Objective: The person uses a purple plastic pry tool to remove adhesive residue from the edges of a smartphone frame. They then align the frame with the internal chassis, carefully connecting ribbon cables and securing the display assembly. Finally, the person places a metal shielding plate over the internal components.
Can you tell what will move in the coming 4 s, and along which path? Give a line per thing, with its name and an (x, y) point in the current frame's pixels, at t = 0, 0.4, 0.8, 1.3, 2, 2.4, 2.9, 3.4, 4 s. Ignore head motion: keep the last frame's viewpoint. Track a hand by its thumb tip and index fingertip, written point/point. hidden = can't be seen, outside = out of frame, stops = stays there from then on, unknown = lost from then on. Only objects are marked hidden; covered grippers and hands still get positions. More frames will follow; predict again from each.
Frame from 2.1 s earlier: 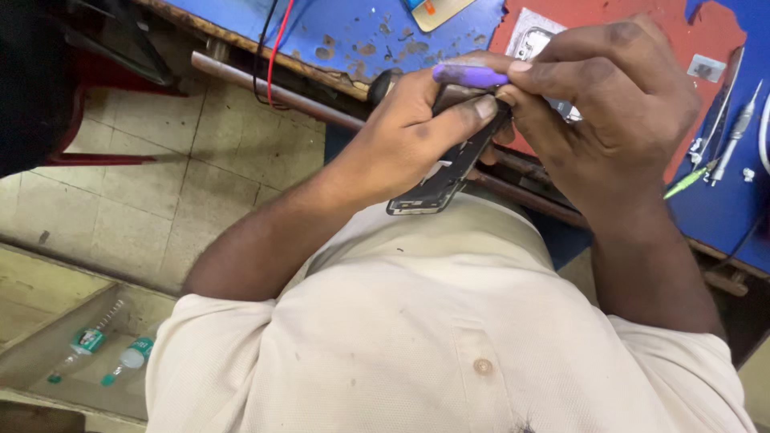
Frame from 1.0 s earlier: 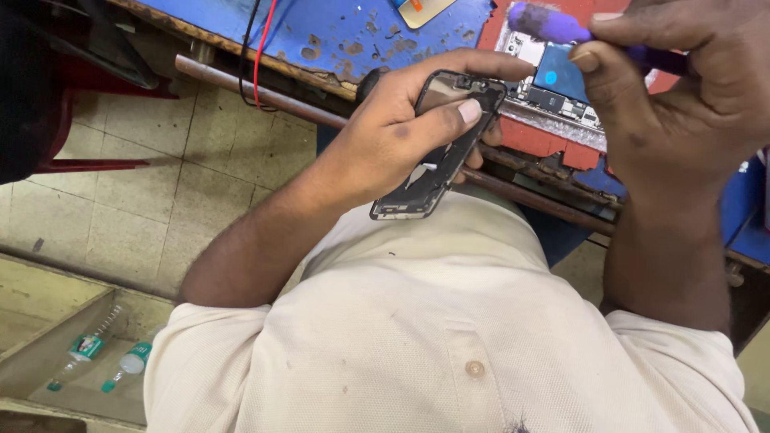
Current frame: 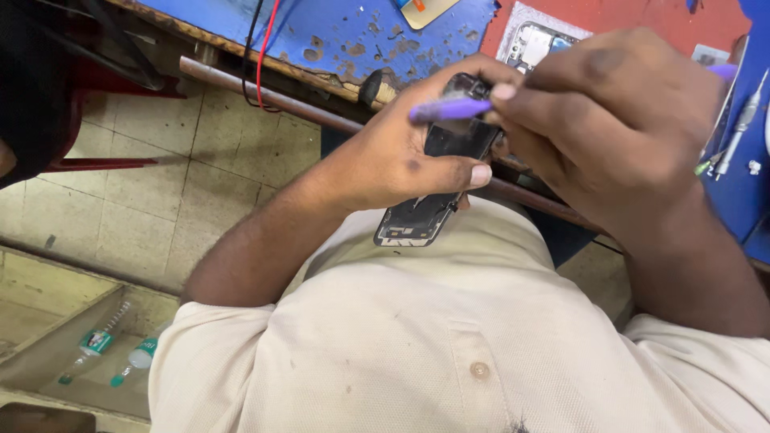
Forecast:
black phone display assembly: (439, 154) (446, 148) (458, 123) (455, 86) (456, 112) (451, 111) (460, 115) (453, 108) (469, 104)
purple toothbrush: (467, 108) (528, 23) (523, 44) (524, 52) (602, 41) (541, 99) (548, 104) (533, 133) (547, 120)
left hand: (481, 177)/(509, 90) (489, 157)/(513, 74) (487, 88)/(508, 48) (482, 89)/(495, 61) (470, 66)/(486, 60) (458, 47)/(469, 51) (475, 54)/(483, 55) (473, 61)/(483, 51) (487, 33)/(491, 32)
right hand: (523, 104)/(532, 103) (563, 73)/(581, 64) (566, 85)/(584, 75) (578, 90)/(595, 81) (619, 78)/(641, 63) (569, 106)/(582, 92) (574, 110)/(588, 101) (564, 125)/(583, 120) (571, 128)/(593, 119)

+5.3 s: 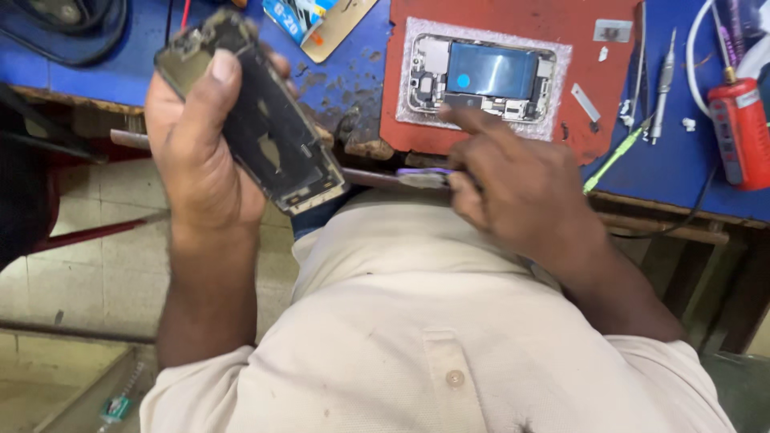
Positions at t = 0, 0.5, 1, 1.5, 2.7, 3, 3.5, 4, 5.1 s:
black phone display assembly: (255, 115) (258, 128) (327, 137) (371, 52) (392, 44) (377, 39) (401, 62) (419, 66) (440, 94)
purple toothbrush: (433, 177) (425, 159) (456, 187) (539, 123) (448, 149) (444, 150) (473, 115) (584, 93) (496, 143)
left hand: (223, 59)/(241, 53) (226, 68)/(240, 49) (291, 64)/(313, 22) (226, 24)/(429, 16) (254, 27)/(443, 26) (247, 39)/(430, 28) (272, 58)/(473, 39) (447, 60)/(465, 48) (460, 179)/(425, 33)
right hand: (463, 172)/(471, 167) (455, 164)/(465, 156) (432, 203)/(422, 171) (553, 145)/(512, 103) (462, 160)/(479, 162) (460, 161)/(472, 166) (499, 138)/(516, 144) (574, 122)/(600, 109) (547, 140)/(545, 119)

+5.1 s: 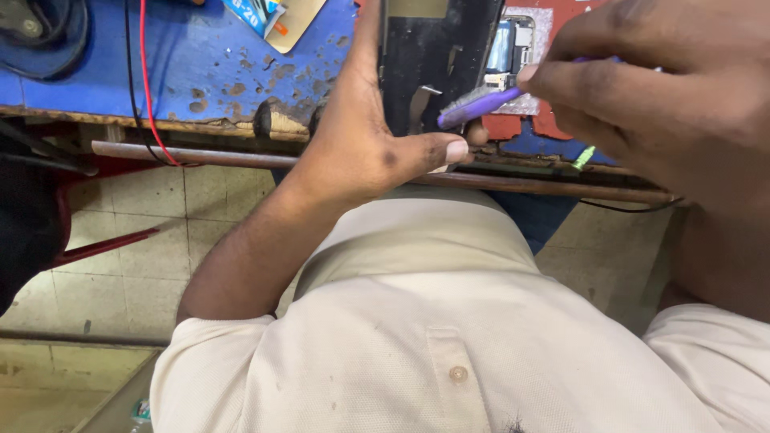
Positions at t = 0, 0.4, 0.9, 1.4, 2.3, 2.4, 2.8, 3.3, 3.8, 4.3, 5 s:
black phone display assembly: (433, 58) (441, 60) (449, 65) (450, 68) (449, 57) (443, 54) (439, 54) (454, 60) (455, 41) (446, 47) (436, 50)
purple toothbrush: (493, 101) (516, 81) (499, 112) (507, 106) (540, 61) (544, 40) (527, 51) (505, 37) (476, 65) (494, 58) (694, 74)
left hand: (460, 146)/outside (458, 144)/outside (459, 147)/outside (457, 144)/outside (482, 125)/outside (481, 118)/(439, 13) (471, 121)/(439, 30) (485, 119)/(457, 37) (479, 116)/(464, 48) (465, 110)/(452, 39) (446, 38)/(476, 40)
right hand: (549, 94)/(543, 69) (563, 103)/(546, 64) (568, 120)/(536, 80) (589, 112)/(568, 78) (590, 92)/(583, 80) (576, 103)/(573, 93) (567, 98)/(569, 80) (537, 91)/(542, 78) (517, 88)/(524, 75) (537, 102)/(545, 100) (576, 65)/(571, 46)

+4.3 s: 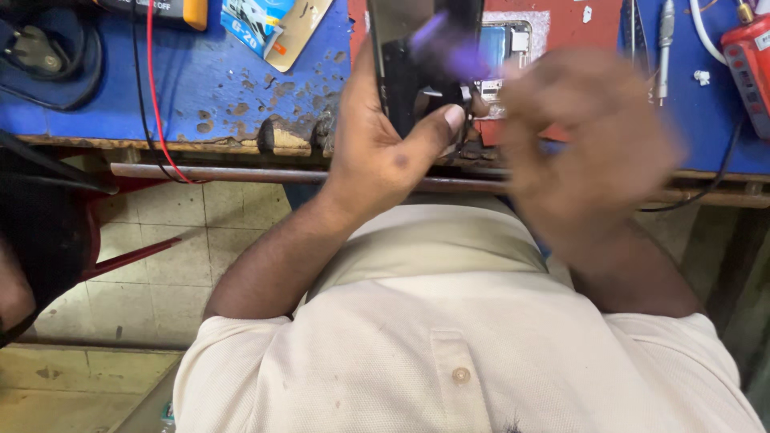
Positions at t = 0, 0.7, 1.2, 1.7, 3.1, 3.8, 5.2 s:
black phone display assembly: (427, 48) (411, 55) (415, 64) (423, 76) (440, 88) (403, 72) (374, 88)
purple toothbrush: (469, 60) (690, 53) stops
left hand: (450, 111)/(433, 39) (418, 43)/(453, 42) (441, 65)/(432, 55) (432, 124)/(423, 45) (151, 113)/(88, 78) (410, 101)/(411, 88) (408, 68)/(390, 61)
right hand: (521, 101)/(526, 100) (561, 61)/(556, 41) (459, 103)/(470, 87) (466, 84)/(474, 76) (481, 84)/(489, 78) (469, 127)/(458, 73) (431, 155)/(432, 111)

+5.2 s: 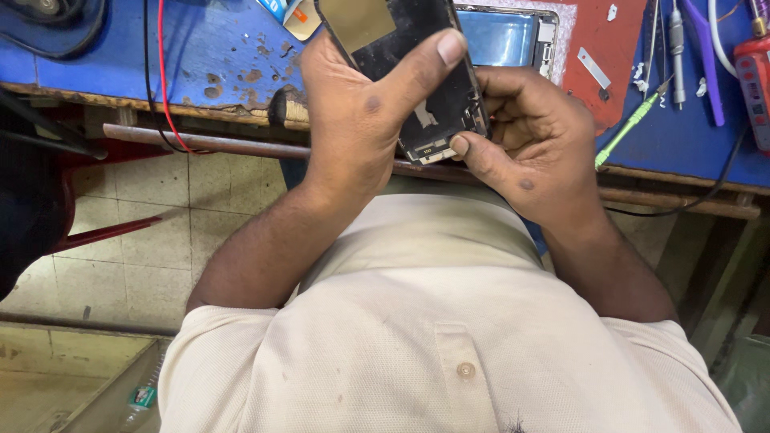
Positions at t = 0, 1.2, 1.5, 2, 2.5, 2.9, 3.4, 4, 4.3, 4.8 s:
black phone display assembly: (407, 63) (631, 60) (573, 59) (492, 52) (345, 6) (372, 11) (499, 53) (303, 11) (294, 15) (302, 18)
open phone chassis with battery: (487, 42) (487, 42) (487, 42) (487, 42) (487, 42) (487, 42) (487, 42) (487, 39) (511, 39) (504, 55)
bubble wrap sheet: (563, 42) (563, 42) (563, 42) (563, 42) (563, 42) (563, 42) (563, 42) (470, 79) (461, 62) (466, 80)
left hand: (448, 42)/(428, 34) (276, 197)/(276, 191) (302, 219)/(298, 195) (369, 76)/(338, 27) outside outside/(306, 6) (419, 36)/(418, 28) (264, 8)/outside (263, 13)/outside (271, 16)/(232, 3)
right hand: (457, 138)/(462, 92) (673, 74)/(677, 72) (627, 73)/(657, 57) (600, 41)/(614, 45) (534, 84)/(516, 68) (527, 101)/(508, 83) (631, 0)/outside (511, 115)/(533, 23) (516, 119)/(554, 18) (539, 90)/(555, 23)

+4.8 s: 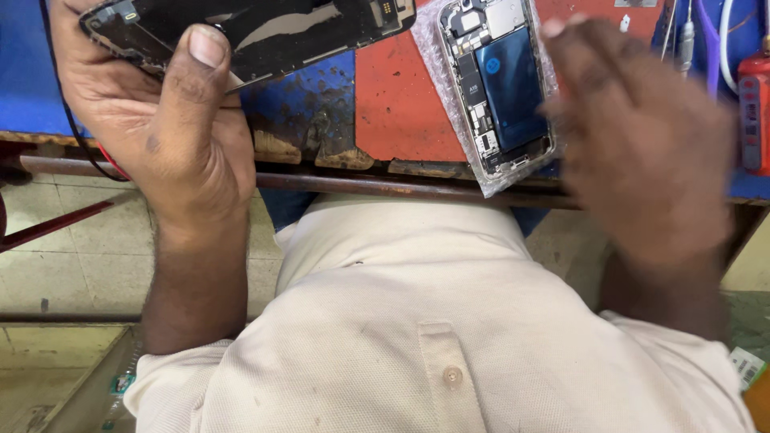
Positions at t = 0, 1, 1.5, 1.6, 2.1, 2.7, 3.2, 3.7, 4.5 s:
black phone display assembly: (253, 34) (214, 35) (444, 25) (501, 29) (512, 30) (475, 28) (495, 30) (515, 32) (518, 28)
open phone chassis with battery: (498, 82) (480, 89) (474, 85) stops
bubble wrap sheet: (455, 114) (445, 147) (460, 138) stops
left hand: (213, 34)/(159, 20) (169, 37)/(112, 19) (381, 24)/(351, 8) (445, 45)/(418, 17) (442, 81)/(427, 65) (427, 21)/(420, 29) (415, 37)/(415, 28) (407, 39)/(424, 23) (404, 46)/(432, 15)
right hand: (533, 108)/(556, 37) (506, 137)/(494, 20) (501, 134)/outside (529, 78)/(553, 12) (620, 62)/(611, 37) (586, 108)/(577, 85) (582, 95)/(565, 72) (564, 102)/(544, 77) (548, 96)/(538, 79)

